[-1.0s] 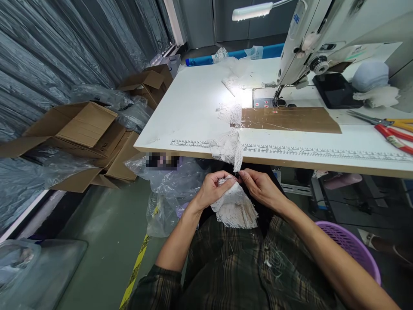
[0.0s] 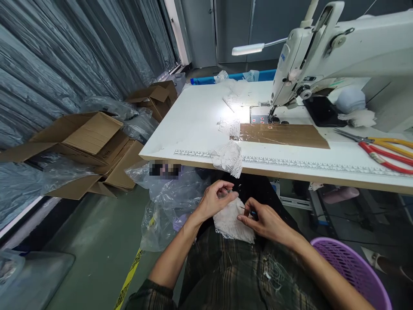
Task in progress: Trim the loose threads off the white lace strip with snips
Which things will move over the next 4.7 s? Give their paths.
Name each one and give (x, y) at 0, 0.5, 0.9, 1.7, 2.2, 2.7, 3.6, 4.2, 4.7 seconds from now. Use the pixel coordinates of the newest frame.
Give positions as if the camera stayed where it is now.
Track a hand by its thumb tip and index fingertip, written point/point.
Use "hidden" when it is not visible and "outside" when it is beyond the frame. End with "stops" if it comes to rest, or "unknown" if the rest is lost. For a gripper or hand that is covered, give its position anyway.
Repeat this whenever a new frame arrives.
white lace strip: (231, 214) (237, 187) (234, 203) (235, 212) (233, 216) (233, 219) (229, 210) (234, 215) (233, 219)
blue-handled thread snips: (252, 213) (256, 200) (259, 242) (241, 201) (237, 200) (253, 214) (255, 262) (241, 203) (238, 203)
left hand: (239, 194)/(236, 189) (245, 217)/(237, 227) (228, 199)/(238, 201) (237, 205)/(237, 205) (235, 203)/(234, 206) (238, 201)/(233, 192) (233, 212)/(249, 208) (237, 208)/(236, 210) (237, 206)/(234, 210)
right hand: (240, 218)/(247, 215) (239, 198)/(244, 204) (238, 243)/(247, 248) (242, 199)/(242, 212) (237, 198)/(241, 211) (241, 217)/(247, 218) (242, 285)/(241, 285) (242, 202)/(241, 215) (238, 204)/(245, 215)

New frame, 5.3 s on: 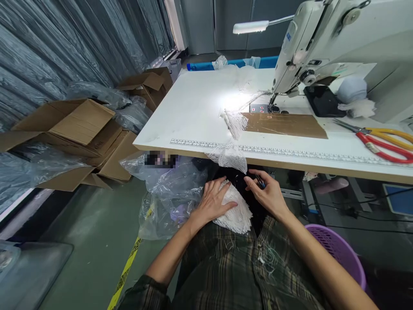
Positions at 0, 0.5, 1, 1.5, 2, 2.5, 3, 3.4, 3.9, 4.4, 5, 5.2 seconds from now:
white lace strip: (234, 207) (226, 189) (231, 200) (229, 203) (228, 205) (226, 207) (230, 200) (231, 201) (230, 207) stops
blue-handled thread snips: (259, 181) (248, 215) (240, 191) (233, 189) (232, 186) (237, 197) (245, 175) (238, 254) (238, 192) (229, 188) (234, 192) (231, 191)
left hand: (235, 204)/(232, 186) (215, 186)/(235, 178) (232, 197)/(231, 195) (230, 194)/(228, 196) (230, 192)/(227, 196) (230, 192)/(229, 196) (230, 193)/(230, 183) (219, 185)/(239, 193) (229, 195)/(229, 196) (228, 194)/(229, 196) (232, 195)/(231, 200) (233, 195)/(229, 201)
right hand: (244, 181)/(246, 175) (232, 222)/(235, 227) (243, 188)/(238, 200) (233, 190)/(238, 202) (231, 186)/(235, 199) (229, 206)/(235, 208) (234, 176)/(236, 181) (243, 264)/(244, 262) (240, 190)/(237, 203) (229, 187)/(232, 200) (235, 189)/(235, 204) (231, 190)/(235, 203)

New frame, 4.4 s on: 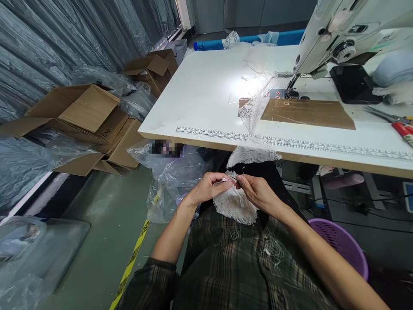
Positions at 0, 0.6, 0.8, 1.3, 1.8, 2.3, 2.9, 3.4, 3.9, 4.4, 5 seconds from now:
white lace strip: (234, 200) (235, 201) (236, 201) (233, 199) (244, 177) (237, 191) (235, 200) (233, 202) (233, 203) (235, 194) (236, 193)
blue-handled thread snips: (236, 180) (241, 184) (238, 183) (253, 194) (264, 174) (259, 198) (236, 191) (238, 189) (237, 188) (264, 183) (257, 206)
left hand: (236, 185)/(236, 188) (240, 187)/(238, 192) (241, 187)/(236, 193) (237, 174)/(228, 157) (250, 193)/(247, 187) (244, 200)/(243, 195) (238, 197)/(236, 199) (239, 194)/(237, 196) (239, 192)/(237, 195) (239, 174)/(236, 170) (240, 192)/(248, 188)
right hand: (237, 178)/(239, 192) (243, 181)/(241, 196) (239, 182)/(242, 195) (242, 199)/(250, 198) (250, 174)/(251, 175) (247, 199)/(242, 199) (236, 191)/(241, 201) (238, 189)/(244, 199) (237, 191)/(242, 199) (250, 187)/(252, 185) (241, 209)/(240, 211)

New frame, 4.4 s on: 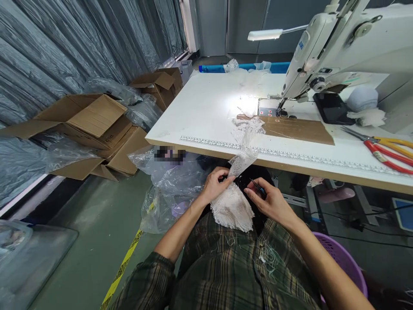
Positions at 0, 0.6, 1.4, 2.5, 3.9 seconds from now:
white lace strip: (232, 200) (233, 197) (231, 202) (243, 176) (231, 209)
blue-handled thread snips: (259, 189) (251, 210) (238, 183) (262, 177) (236, 194)
left hand: (236, 180)/(233, 178) (236, 195)/(244, 193) (235, 186)/(236, 189) (245, 190)/(239, 197) (233, 198)/(235, 201)
right hand: (245, 193)/(248, 191) (237, 212)/(236, 215) (238, 180)/(240, 192) (245, 181)/(248, 183) (236, 190)/(236, 203)

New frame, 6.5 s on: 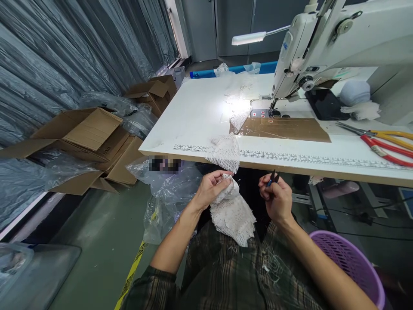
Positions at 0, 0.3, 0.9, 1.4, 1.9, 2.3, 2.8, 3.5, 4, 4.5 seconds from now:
white lace strip: (231, 205) (232, 205) (233, 213) (230, 214) (228, 214) (232, 205) (229, 197) (232, 209) (229, 215) (229, 214)
blue-handled thread snips: (272, 179) (258, 187) (237, 197) (234, 196) (243, 207) (258, 192) (251, 212) (234, 196) (231, 196) (251, 211)
left hand: (235, 181)/(234, 177) (239, 191)/(239, 194) (233, 201)/(232, 201) (231, 198)/(230, 202) (232, 198)/(232, 200) (235, 180)/(232, 178) (221, 184)/(234, 183) (233, 201)/(233, 204) (231, 199)/(228, 206) (230, 190)/(230, 184)
right hand: (262, 186)/(263, 184) (246, 187)/(249, 189) (241, 198)/(234, 205) (233, 195)/(237, 207) (233, 215)/(237, 215) (246, 193)/(247, 191) (238, 217)/(238, 225) (235, 196)/(238, 209) (232, 197)/(238, 208) (241, 218)/(245, 213)

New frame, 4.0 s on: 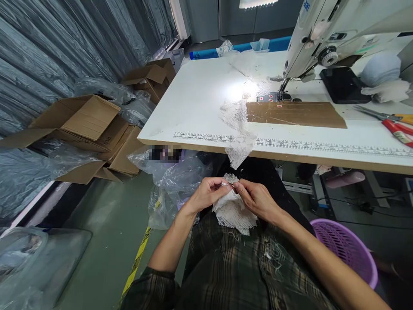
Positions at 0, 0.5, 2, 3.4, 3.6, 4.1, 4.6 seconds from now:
white lace strip: (232, 204) (232, 203) (240, 204) (238, 201) (237, 201) (234, 203) (237, 195)
blue-handled thread snips: (234, 186) (254, 201) (260, 199) (240, 190) (241, 185) (248, 195) (263, 181)
left hand: (235, 189)/(232, 195) (233, 180)/(233, 174) (244, 192)/(244, 182) (239, 195)/(238, 195) (238, 192)/(236, 194) (239, 191)/(237, 194) (242, 177)/(237, 182)
right hand: (235, 186)/(241, 198) (244, 208)/(248, 202) (249, 200)/(251, 210) (241, 190)/(244, 201) (241, 187)/(243, 199) (238, 202)/(240, 203) (248, 181)/(251, 180)

